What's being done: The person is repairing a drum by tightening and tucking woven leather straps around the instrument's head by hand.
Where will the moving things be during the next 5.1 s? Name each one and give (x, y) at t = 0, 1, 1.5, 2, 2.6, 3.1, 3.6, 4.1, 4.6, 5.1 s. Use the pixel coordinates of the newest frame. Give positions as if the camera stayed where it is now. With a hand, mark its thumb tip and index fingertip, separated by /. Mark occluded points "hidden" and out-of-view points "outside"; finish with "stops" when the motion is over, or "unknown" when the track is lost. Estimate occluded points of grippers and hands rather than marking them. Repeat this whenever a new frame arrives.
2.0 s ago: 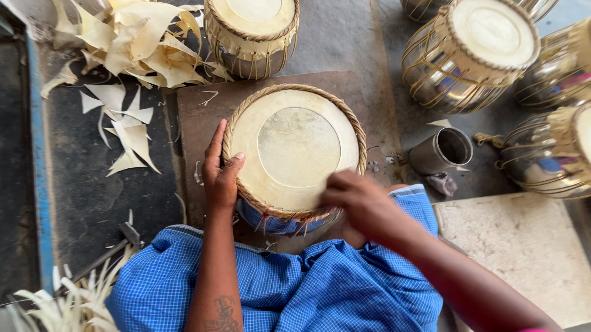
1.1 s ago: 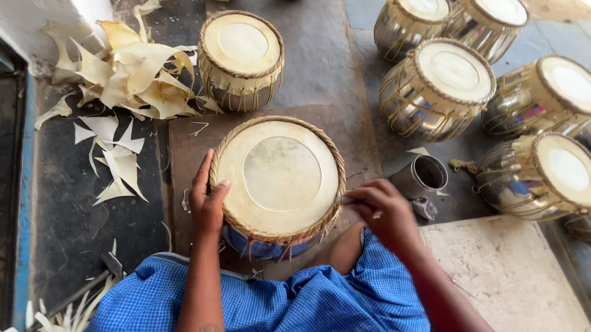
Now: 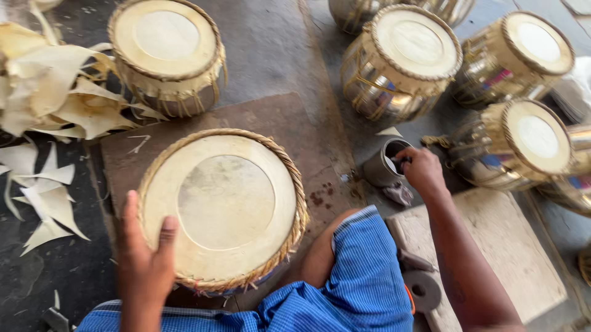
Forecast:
metal drum with cream head and braided rim: (223, 212) (218, 207) (213, 208) (214, 197) (215, 208) (213, 203) (212, 199) (214, 202) (219, 201) (221, 203)
small dark wad of wet cloth: (399, 161) (229, 249) (214, 260) (199, 271) (253, 242) (234, 259) (214, 276) (311, 211) (366, 174) (402, 150)
left hand: (171, 216)/(131, 192) (147, 199)/(131, 175) (144, 199)/(128, 175) (159, 207)/(126, 182) (151, 203)/(129, 180) (154, 205)/(128, 181) (151, 206)/(124, 181) (152, 205)/(127, 179) (153, 189)/(137, 167) (152, 200)/(138, 179)
right hand: (404, 166)/(399, 155) (235, 256)/(219, 245) (249, 255)/(237, 258) (205, 294)/(179, 289) (259, 246)/(247, 234) (260, 251)/(242, 253) (221, 295)/(201, 287) (274, 247)/(262, 244) (397, 152)/(394, 147) (405, 148)/(405, 138)

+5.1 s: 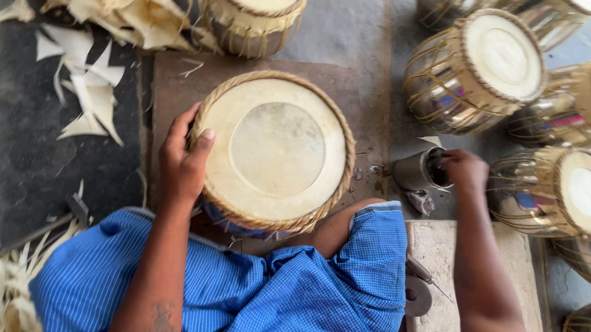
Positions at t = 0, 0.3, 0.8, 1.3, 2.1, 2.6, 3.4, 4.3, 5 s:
small dark wad of wet cloth: (440, 162) (416, 156) (225, 207) (259, 220) (342, 183) (337, 196) (328, 218) (339, 191) (429, 164)
left hand: (211, 129)/(200, 103) (209, 130)/(199, 103) (208, 130)/(199, 107) (207, 129)/(199, 106) (205, 127)/(200, 104) (203, 128)/(195, 104) (204, 130)/(194, 105) (202, 109)/(192, 92) (206, 123)/(200, 109)
right hand: (444, 161)/(447, 152) (421, 163)/(422, 146) (237, 223)/(224, 209) (288, 225)/(264, 217) (342, 191)/(338, 185) (253, 240)/(242, 231) (330, 219)/(325, 214) (343, 192)/(344, 180) (427, 170)/(427, 159)

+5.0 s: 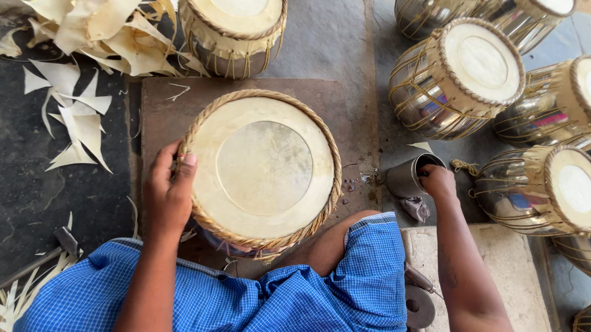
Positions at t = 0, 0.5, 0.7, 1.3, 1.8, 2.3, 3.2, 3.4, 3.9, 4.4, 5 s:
small dark wad of wet cloth: (422, 172) (439, 167) (358, 211) (288, 240) (313, 221) (307, 226) (301, 236) (220, 242) (390, 198) (430, 168) (463, 158)
left hand: (192, 154)/(187, 139) (191, 158)/(187, 142) (191, 158)/(185, 142) (194, 157)/(183, 139) (190, 155)/(185, 138) (200, 149)/(175, 123) (200, 160)/(179, 128) (199, 158)/(182, 128) (195, 143)/(187, 118) (199, 162)/(175, 134) (194, 161)/(170, 131)
right hand: (420, 178)/(419, 167) (440, 172)/(443, 160) (363, 218)/(361, 202) (294, 237)/(283, 231) (314, 219)/(308, 210) (310, 220)/(304, 212) (302, 240)/(298, 227) (233, 258)/(220, 247) (392, 203)/(393, 192) (426, 173)/(430, 163) (463, 161)/(467, 151)

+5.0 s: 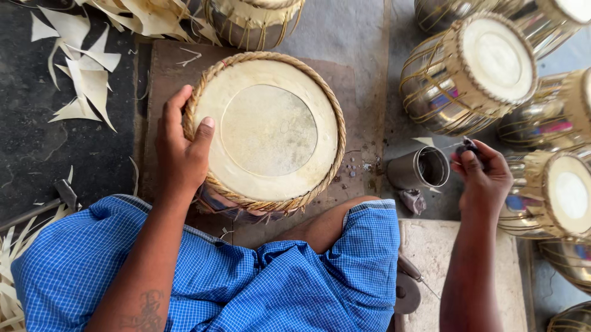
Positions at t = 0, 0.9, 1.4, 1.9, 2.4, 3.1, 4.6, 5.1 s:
small dark wad of wet cloth: (467, 148) (288, 196) (320, 170) (248, 210) (324, 183) (327, 198) (320, 187) (304, 188)
right hand: (467, 151)/(472, 142) (293, 198)/(283, 192) (324, 173)/(319, 168) (257, 224)/(245, 218) (330, 188)/(325, 178) (329, 201)/(323, 194) (323, 192)/(317, 183) (308, 211)/(298, 202)

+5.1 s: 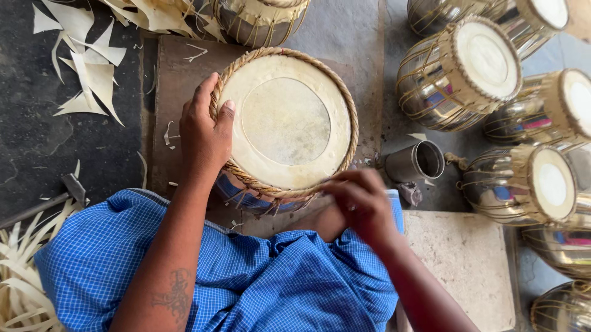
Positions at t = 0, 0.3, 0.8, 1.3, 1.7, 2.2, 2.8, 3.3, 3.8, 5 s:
metal drum with cream head and braided rim: (284, 129) (285, 128) (289, 129) (286, 126) (285, 127) (289, 130) (292, 139) (284, 134) (288, 135) (288, 139)
small dark wad of wet cloth: (329, 172) (321, 172) (338, 165) (276, 191) (286, 197) (382, 176) (443, 163) (446, 152) (324, 185) (355, 144)
left hand: (230, 103)/(214, 73) (231, 103)/(214, 74) (229, 104)/(217, 77) (226, 99)/(215, 74) (226, 98)/(216, 73) (231, 102)/(220, 74) (249, 100)/(232, 77) (244, 115)/(217, 87) (242, 114)/(220, 86) (243, 112)/(224, 85)
right hand: (332, 193)/(325, 185) (331, 179)/(323, 173) (351, 165)/(338, 164) (287, 200)/(275, 192) (297, 203)/(290, 196) (358, 176)/(354, 171) (437, 166)/(440, 158) (437, 153)/(442, 143) (330, 197)/(325, 182) (366, 148)/(353, 147)

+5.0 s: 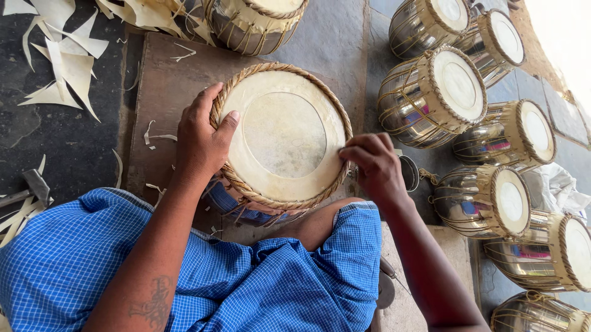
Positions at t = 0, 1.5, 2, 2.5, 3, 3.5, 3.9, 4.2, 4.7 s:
small dark wad of wet cloth: (344, 152) (339, 192) (330, 192) (356, 160) (354, 120) (354, 169) (340, 196) (357, 147) (356, 181)
left hand: (235, 113)/(217, 84) (218, 108)/(213, 83) (215, 117)/(202, 84) (219, 116)/(209, 83) (213, 111)/(204, 80) (224, 127)/(204, 102) (223, 116)/(216, 84) (226, 121)/(220, 88) (231, 125)/(212, 114)
right hand: (354, 156)/(341, 154) (340, 193)/(341, 186) (325, 193)/(328, 186) (347, 156)/(350, 150) (346, 120)/(346, 111) (353, 165)/(354, 157) (342, 195)/(343, 187) (357, 148)/(356, 141) (355, 180)/(357, 173)

